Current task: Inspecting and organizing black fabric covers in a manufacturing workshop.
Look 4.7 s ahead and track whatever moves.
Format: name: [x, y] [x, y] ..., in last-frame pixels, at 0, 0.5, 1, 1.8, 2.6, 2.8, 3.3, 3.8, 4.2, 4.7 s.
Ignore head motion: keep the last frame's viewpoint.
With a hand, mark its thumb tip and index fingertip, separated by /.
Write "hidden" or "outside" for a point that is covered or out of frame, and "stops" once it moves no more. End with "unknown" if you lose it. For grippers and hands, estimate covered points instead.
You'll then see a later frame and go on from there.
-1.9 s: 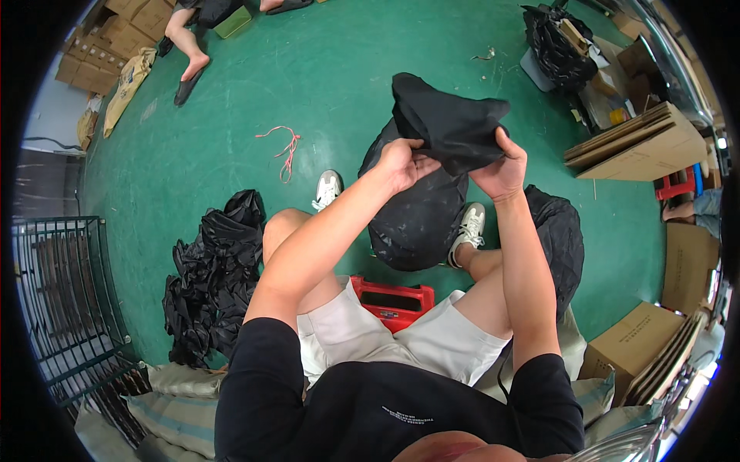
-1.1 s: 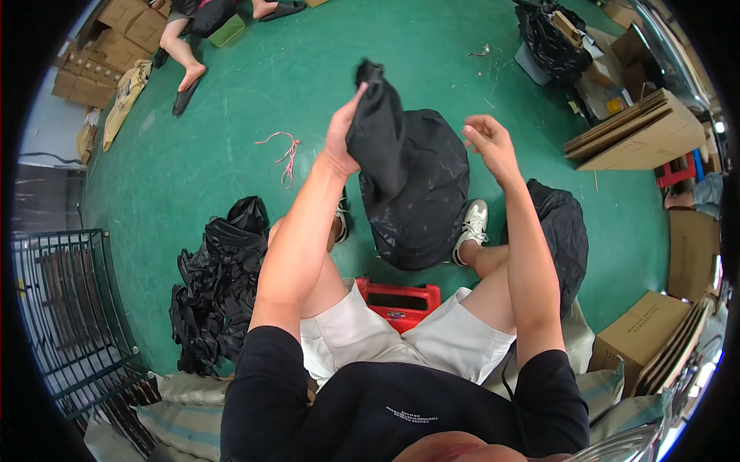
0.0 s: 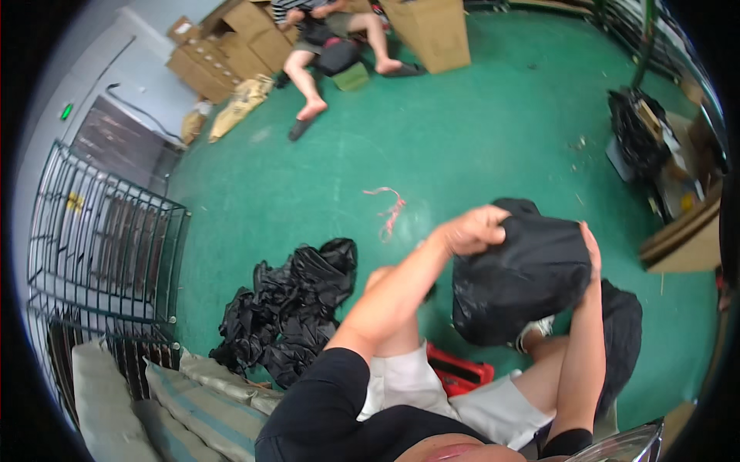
black fabric cover: [523, 271] [532, 235] [544, 217] [540, 208] [532, 205] [536, 169] [515, 244] [500, 261] [498, 257] [497, 269]
left hand: [503, 235]/[520, 235] [503, 193]/[526, 196] [485, 178]/[502, 174] [489, 178]/[503, 175] [500, 164]/[507, 168] [482, 132]/[493, 132] [483, 232]/[474, 239] [472, 274]/[462, 277] [467, 283]/[458, 284] [469, 296]/[461, 301]
right hand: [583, 224]/[569, 223] [635, 257]/[583, 212] [616, 224]/[588, 205] [598, 209]/[584, 199] [580, 186]/[572, 184] [590, 170]/[579, 163] [547, 249]/[549, 257] [529, 284]/[531, 292] [520, 290]/[523, 295] [559, 265]/[565, 267]

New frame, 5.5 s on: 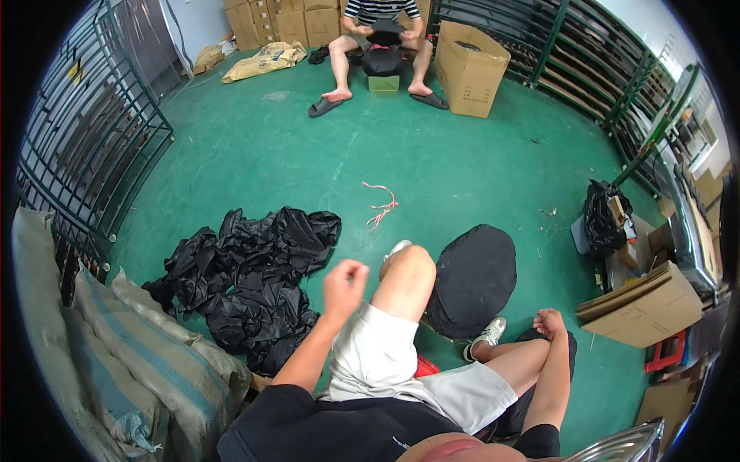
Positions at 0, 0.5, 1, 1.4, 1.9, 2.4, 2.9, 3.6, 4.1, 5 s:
black fabric cover: hidden hidden [281, 335] [276, 338] [271, 325] [199, 273] [494, 259] [477, 323] [481, 319] [533, 257]
left hand: [366, 268]/[362, 270] [315, 320]/[298, 320] [313, 334]/[297, 335] [288, 334]/[287, 343] [257, 325]/[265, 326] [205, 261]/[218, 263] [471, 307]/[459, 305] [445, 345]/[438, 345] [493, 308]/[486, 301] [518, 230]/[536, 231]
right hand: [540, 313]/[538, 314] [560, 325]/[561, 326] [565, 326]/[565, 329] [558, 322]/[558, 324] [549, 309]/[549, 312] [522, 297]/[524, 299] [511, 272]/[497, 277] [538, 266]/[510, 259] [522, 272]/[502, 268] [541, 245]/[561, 236]

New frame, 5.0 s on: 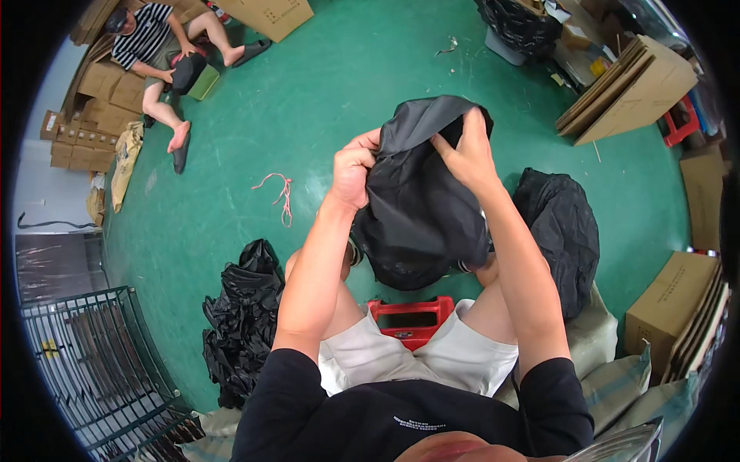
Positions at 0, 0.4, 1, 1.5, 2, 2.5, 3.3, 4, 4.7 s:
black fabric cover: [425, 179] [406, 154] [399, 164] [399, 176] [385, 159] [383, 156] [406, 157] [428, 147] [398, 150]
left hand: [376, 159]/[406, 133] [360, 136]/[391, 117] [377, 140]/[380, 116] [374, 123]/[399, 126] [334, 108]/[367, 104] [319, 112]/[349, 112] [316, 129]/[354, 122] [351, 152]/[366, 105] [312, 132]/[313, 112]
right hand: [437, 134]/[458, 100] [463, 112]/[462, 105] [462, 123]/[454, 114] [456, 119]/[449, 118] [440, 142]/[428, 130] [469, 145]/[445, 124] [506, 113]/[470, 112] [506, 112]/[487, 99] [478, 117]/[443, 116]

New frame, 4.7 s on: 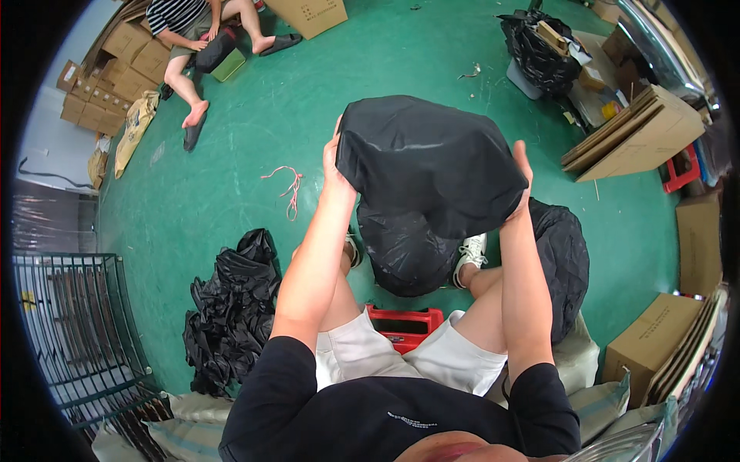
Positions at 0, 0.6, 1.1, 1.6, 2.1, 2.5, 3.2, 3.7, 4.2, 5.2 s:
black fabric cover: [430, 162] [441, 174] [441, 150] [445, 170] [413, 114] [410, 183] [416, 204] [416, 207] [416, 213] [412, 205]
left hand: [348, 131]/[350, 112] [393, 140]/[357, 122] [371, 122]/[361, 106] [396, 134]/[392, 123] [371, 117]/[371, 111] [371, 211]/[375, 207] [403, 244]/[398, 235] [397, 255]/[394, 253] [407, 268]/[400, 248] [416, 270]/[419, 254]
right hand: [506, 144]/[475, 138] [494, 149]/[481, 147] [511, 139]/[499, 133] [493, 140]/[487, 132] [469, 122]/[463, 119] [448, 211]/[447, 216] [458, 225]/[462, 225] [447, 246]/[446, 254] [445, 253]/[445, 261] [454, 246]/[456, 258]

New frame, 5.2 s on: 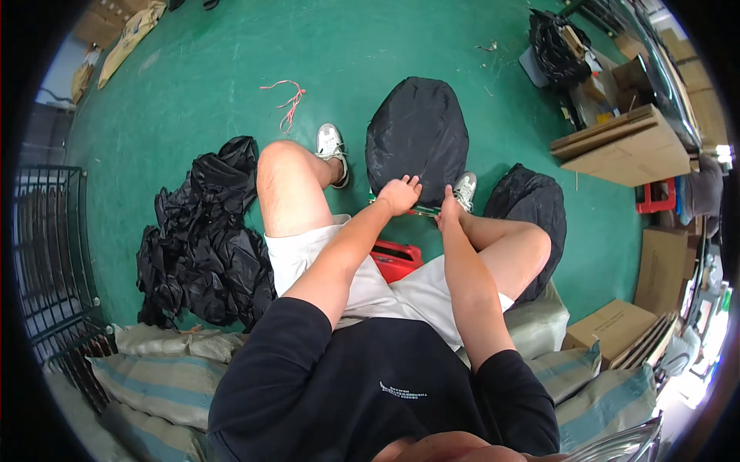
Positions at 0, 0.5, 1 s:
left hand: [412, 197]/[417, 183] [415, 210]/[418, 199] [438, 237]/[443, 226]
right hand: [448, 187]/[444, 202] [485, 167]/[483, 174] [527, 187]/[525, 192]

